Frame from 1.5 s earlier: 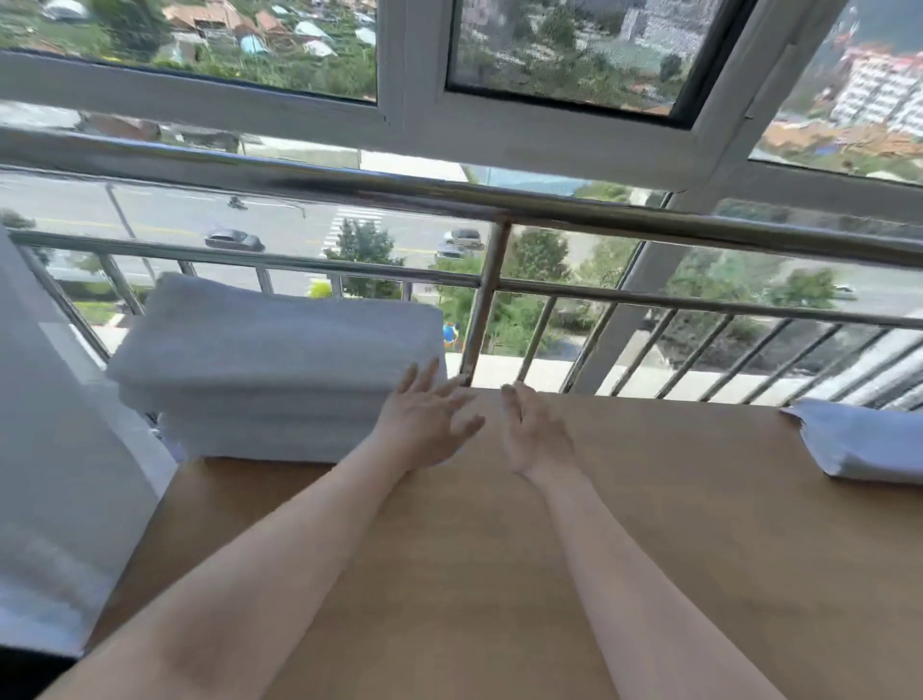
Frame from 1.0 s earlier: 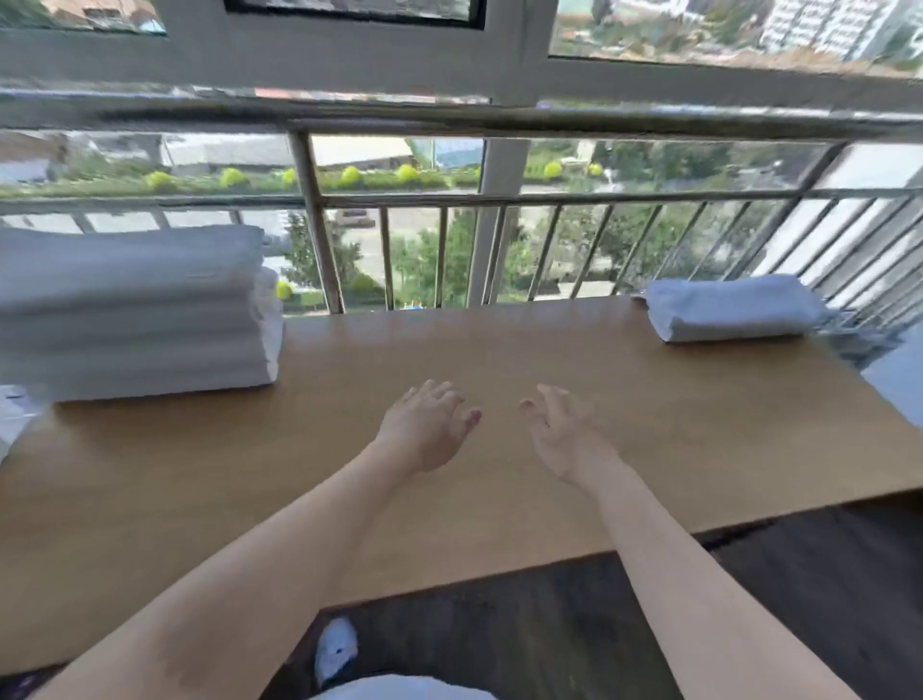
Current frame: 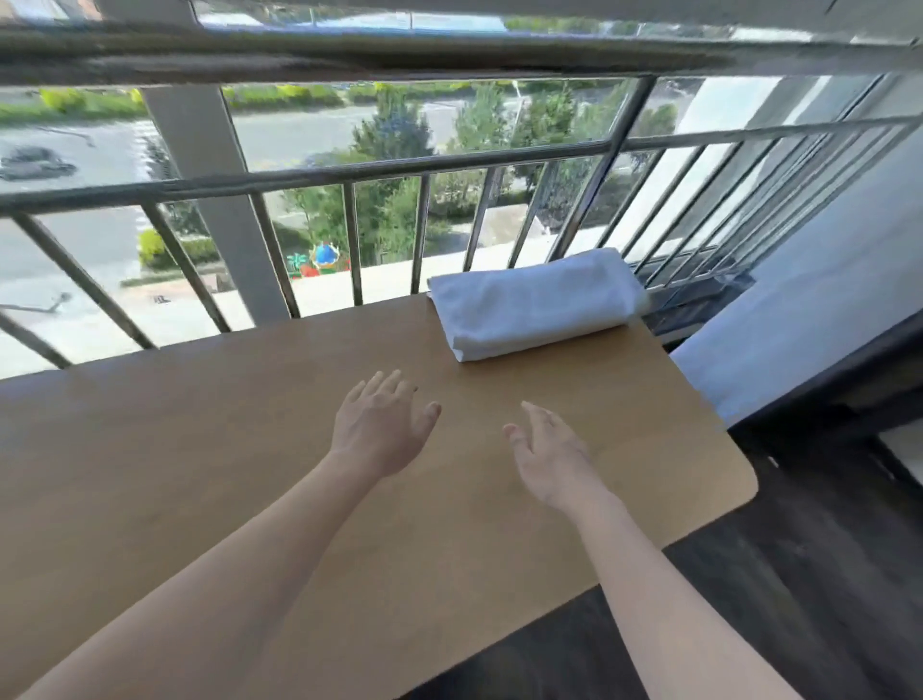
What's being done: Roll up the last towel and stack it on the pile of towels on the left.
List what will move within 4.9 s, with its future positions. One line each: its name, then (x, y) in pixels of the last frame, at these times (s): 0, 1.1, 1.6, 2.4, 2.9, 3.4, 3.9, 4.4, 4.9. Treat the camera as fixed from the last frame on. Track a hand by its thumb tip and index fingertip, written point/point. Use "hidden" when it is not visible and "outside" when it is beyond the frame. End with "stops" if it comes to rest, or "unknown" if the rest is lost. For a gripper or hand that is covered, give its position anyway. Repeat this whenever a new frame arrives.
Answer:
plain white folded towel: (537, 303) (524, 300) (527, 291) (534, 256) (299, 391) outside outside outside hidden
left hand: (432, 402)/(412, 383) (543, 307)/(514, 317) unknown
right hand: (513, 421)/(525, 401) (562, 311)/(555, 291) (575, 286)/(559, 295) (626, 246)/(600, 226) (446, 319)/(407, 293) outside outside outside outside

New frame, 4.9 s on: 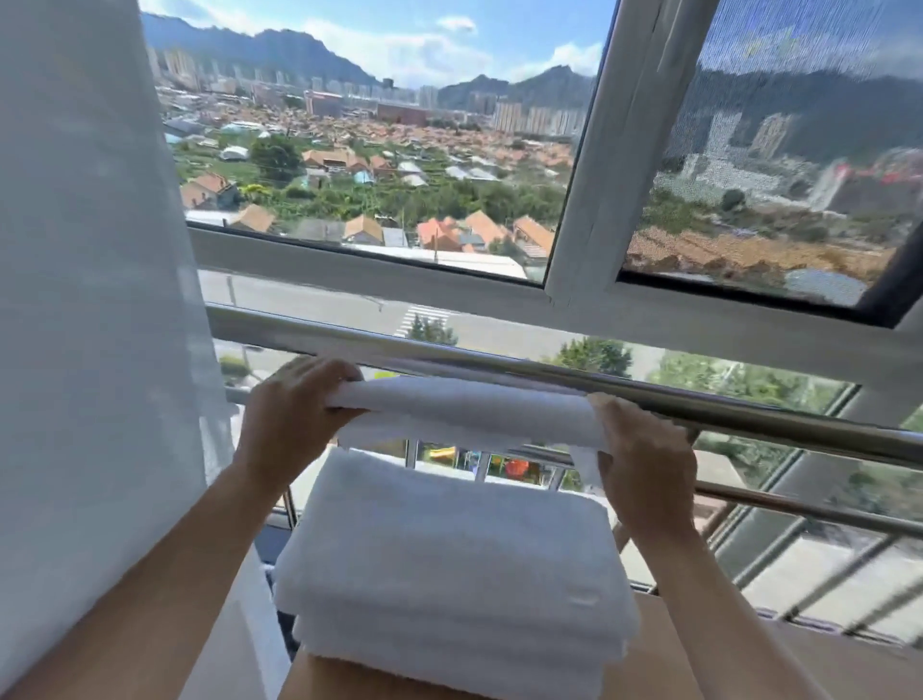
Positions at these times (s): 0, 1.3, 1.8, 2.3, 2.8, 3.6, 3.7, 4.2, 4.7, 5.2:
plain white folded towel: (469, 413) (467, 536) (465, 536) (458, 552) stops
left hand: (370, 401)/(352, 385) (365, 485)/(348, 480) (342, 466)/(328, 482) (451, 510)/(454, 474) (404, 499)/(397, 458) outside outside outside outside outside
right hand: (616, 445)/(604, 401) (607, 548)/(618, 534) (610, 549)/(623, 545) (490, 503)/(493, 470) (567, 534)/(582, 507) outside outside outside outside outside

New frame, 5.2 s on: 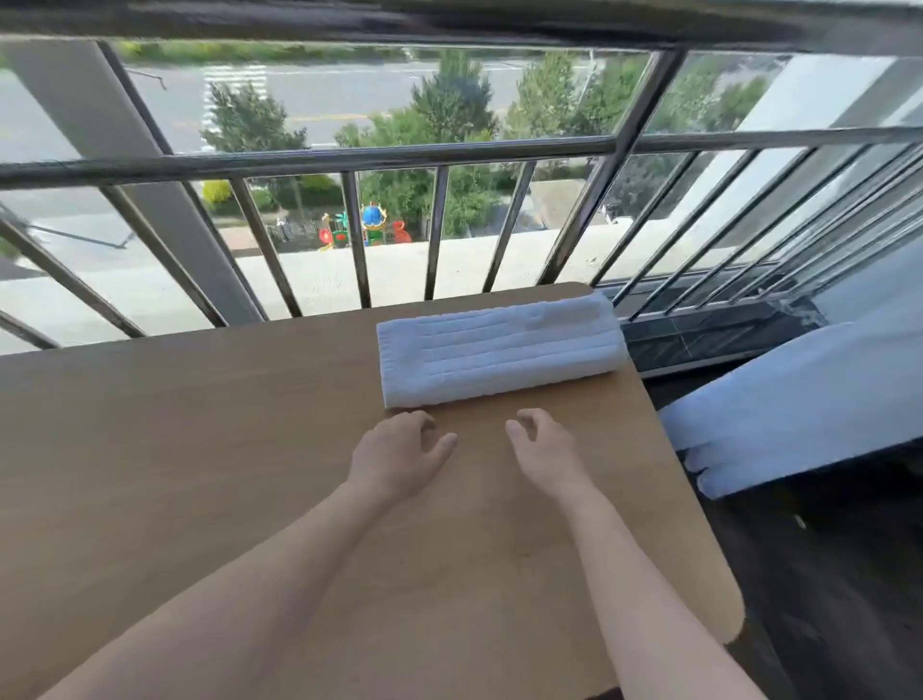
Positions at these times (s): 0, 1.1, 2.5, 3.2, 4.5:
white grid-textured folded towel: (500, 351) (506, 339) outside hidden outside
left hand: (451, 432)/(433, 423) (467, 348)/(449, 371) outside unknown
right hand: (511, 421)/(518, 415) (534, 344)/(545, 357) outside unknown

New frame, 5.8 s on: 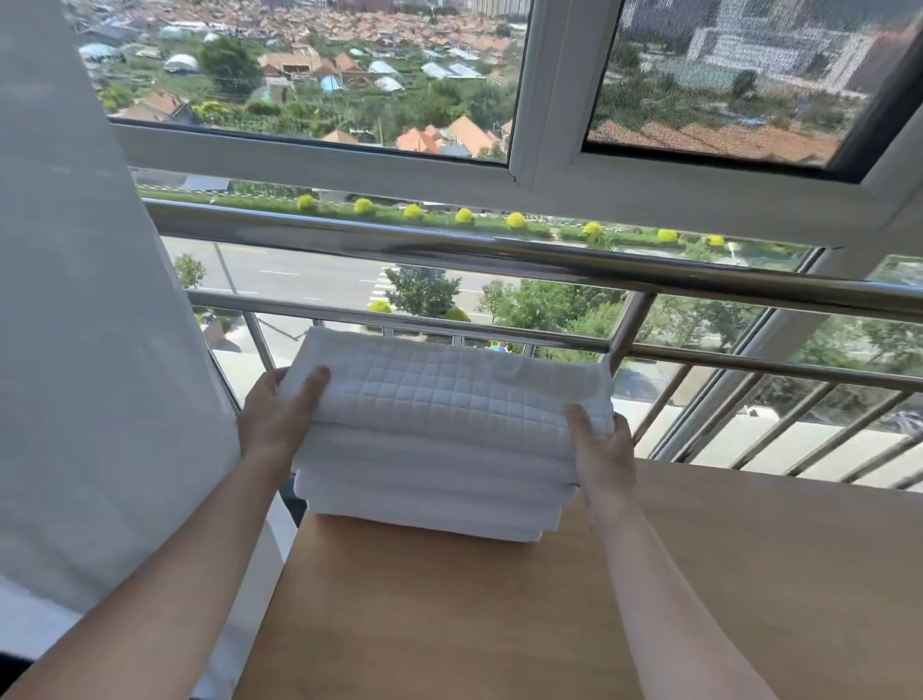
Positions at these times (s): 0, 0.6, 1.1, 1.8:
left hand: (320, 366)/(300, 373) (321, 352)/(311, 360) (425, 361)/(427, 336) (476, 390)/(465, 354)
right hand: (572, 400)/(596, 408) (569, 400)/(587, 406) (500, 369)/(506, 337) (490, 391)/(494, 353)

